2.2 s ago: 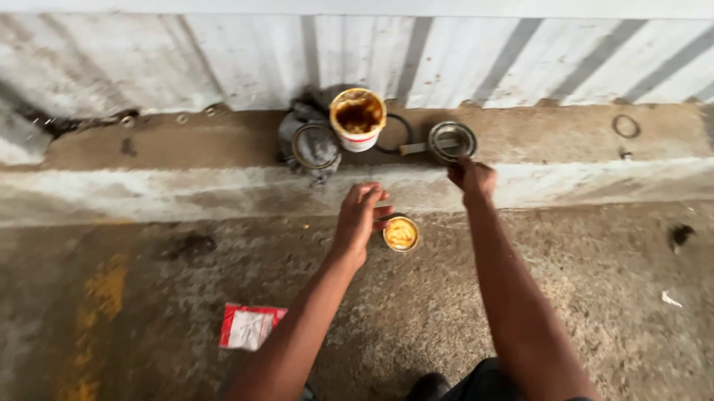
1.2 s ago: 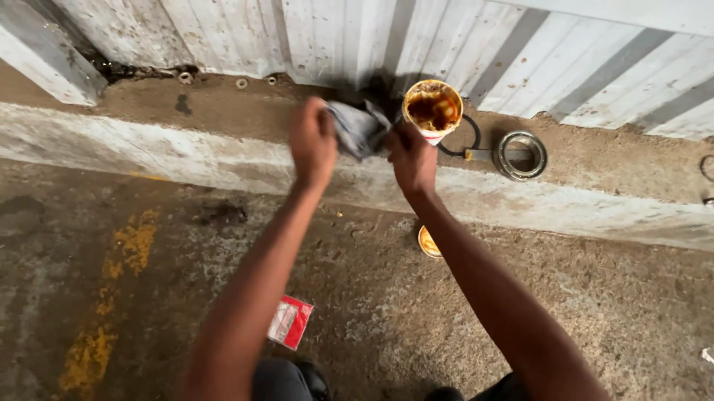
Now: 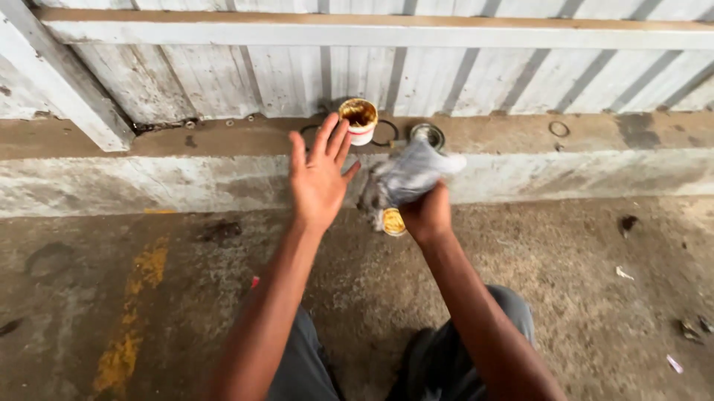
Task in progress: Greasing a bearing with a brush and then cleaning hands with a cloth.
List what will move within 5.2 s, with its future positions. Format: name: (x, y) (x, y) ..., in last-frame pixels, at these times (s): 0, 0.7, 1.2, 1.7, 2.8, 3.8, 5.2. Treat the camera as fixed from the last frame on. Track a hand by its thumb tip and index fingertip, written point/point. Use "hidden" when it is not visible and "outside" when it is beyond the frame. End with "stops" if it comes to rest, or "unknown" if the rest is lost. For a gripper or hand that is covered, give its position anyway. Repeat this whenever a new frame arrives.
grey-blue cloth rag: (406, 178) (396, 190) (443, 166) (427, 186) (393, 195) (464, 200) (469, 207)
left hand: (290, 136)/(334, 115) (373, 150)/(388, 139) (400, 173)/(424, 176) (419, 180)/(411, 166) (399, 183)/(408, 155) (414, 179)/(413, 149) (414, 179)/(464, 172)
right hand: (430, 169)/(410, 157) (393, 186)/(389, 171) (434, 155)/(442, 146) (412, 183)/(401, 177) (383, 202)/(379, 171) (477, 159)/(436, 151) (480, 184)/(462, 164)

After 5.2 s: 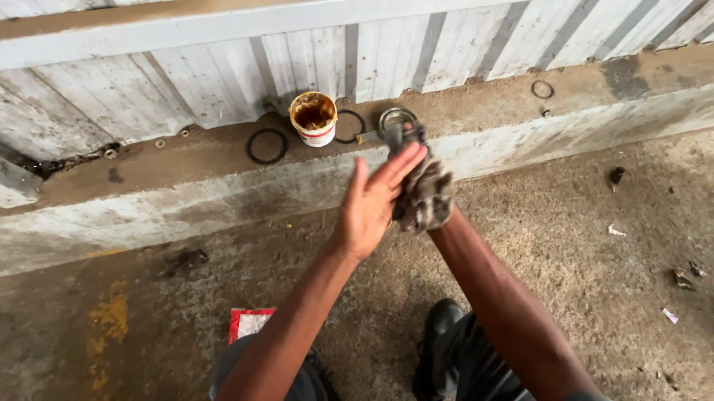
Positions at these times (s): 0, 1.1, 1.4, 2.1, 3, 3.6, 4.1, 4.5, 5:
grey-blue cloth rag: (421, 184) (370, 192) (387, 195) (392, 188) (466, 162) (346, 175) (380, 157) (358, 209) (406, 179)
left hand: (355, 163)/(410, 148) (363, 173)/(340, 140) (373, 187)/(371, 164) (360, 175)/(387, 155) (375, 167)/(407, 146) (305, 143)/(291, 121) (286, 132)/(306, 131) (377, 171)/(388, 163) (416, 200)/(392, 185)
right hand: (431, 157)/(409, 138) (384, 158)/(374, 156) (383, 172)/(393, 150) (386, 149)/(396, 124) (427, 146)/(421, 127) (355, 180)/(335, 172) (456, 123)/(436, 116) (405, 187)/(392, 175) (390, 173)/(384, 168)

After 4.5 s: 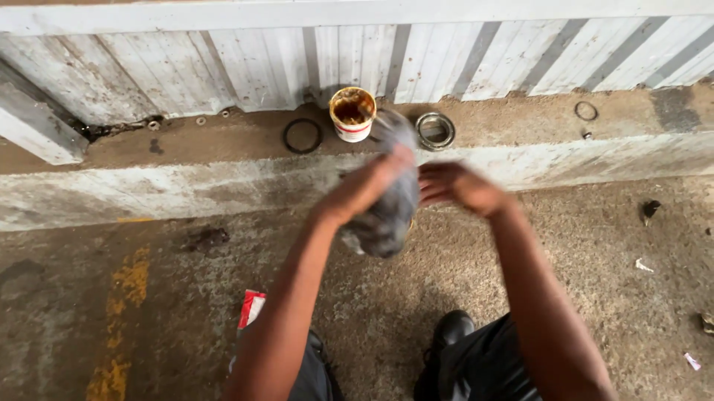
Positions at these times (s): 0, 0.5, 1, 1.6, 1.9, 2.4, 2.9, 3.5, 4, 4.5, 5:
grey-blue cloth rag: (386, 198) (434, 175) (406, 203) (396, 156) (413, 182) (426, 195) (396, 170) (410, 172) (390, 171) (362, 169) (354, 168)
left hand: (410, 161)/(418, 157) (444, 195)/(421, 179) (389, 165)/(391, 174) (349, 146)/(360, 148) (402, 157)/(402, 153) (420, 179)/(437, 186) (383, 147)/(405, 148) (361, 144)/(364, 139) (370, 145)/(380, 147) (330, 126)/(342, 129) (328, 130)/(334, 140)
right hand: (431, 183)/(418, 171) (417, 169)/(412, 163) (416, 156)/(404, 166) (445, 133)/(432, 134) (434, 140)/(420, 141) (431, 142)/(423, 142) (419, 161)/(408, 163) (438, 135)/(432, 133) (399, 169)/(403, 145) (403, 180)/(401, 175) (372, 213)/(369, 207)

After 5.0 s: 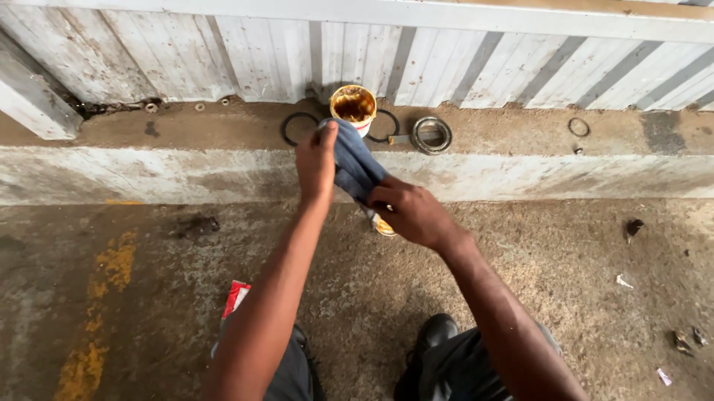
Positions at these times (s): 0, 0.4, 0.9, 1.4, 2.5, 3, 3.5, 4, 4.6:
grey-blue cloth rag: (357, 165) (371, 156) (393, 166) (379, 182) (375, 185) (407, 152) (379, 172) (375, 177) (388, 160)
left hand: (334, 124)/(339, 135) (335, 116)/(340, 120) (380, 146)/(385, 140) (375, 141)/(374, 142) (364, 167)/(367, 153) (359, 165)/(355, 148) (339, 148)/(348, 152) (368, 155)/(366, 150) (396, 164)/(385, 142)
right hand: (373, 211)/(370, 205) (421, 187)/(417, 188) (407, 172)/(406, 166) (424, 162)/(422, 162) (384, 197)/(390, 186) (464, 131)/(460, 135) (440, 162)/(430, 156) (387, 188)/(390, 162) (419, 150)/(413, 146)

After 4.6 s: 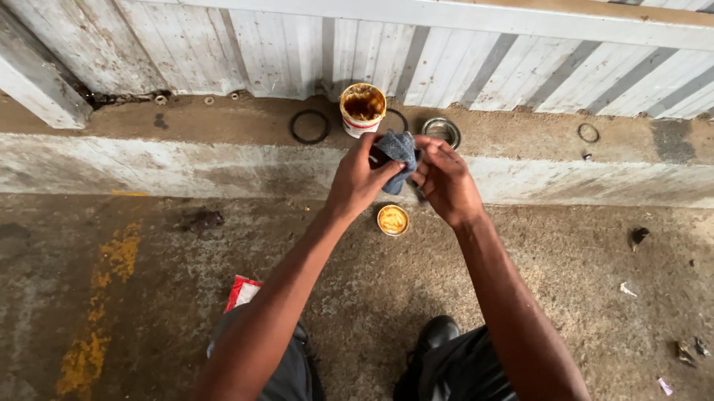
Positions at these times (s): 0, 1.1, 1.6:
grey-blue cloth rag: (395, 159) (409, 179) (413, 174)
left hand: (403, 162)/(393, 141) (382, 140)/(384, 145) (396, 149)/(396, 155)

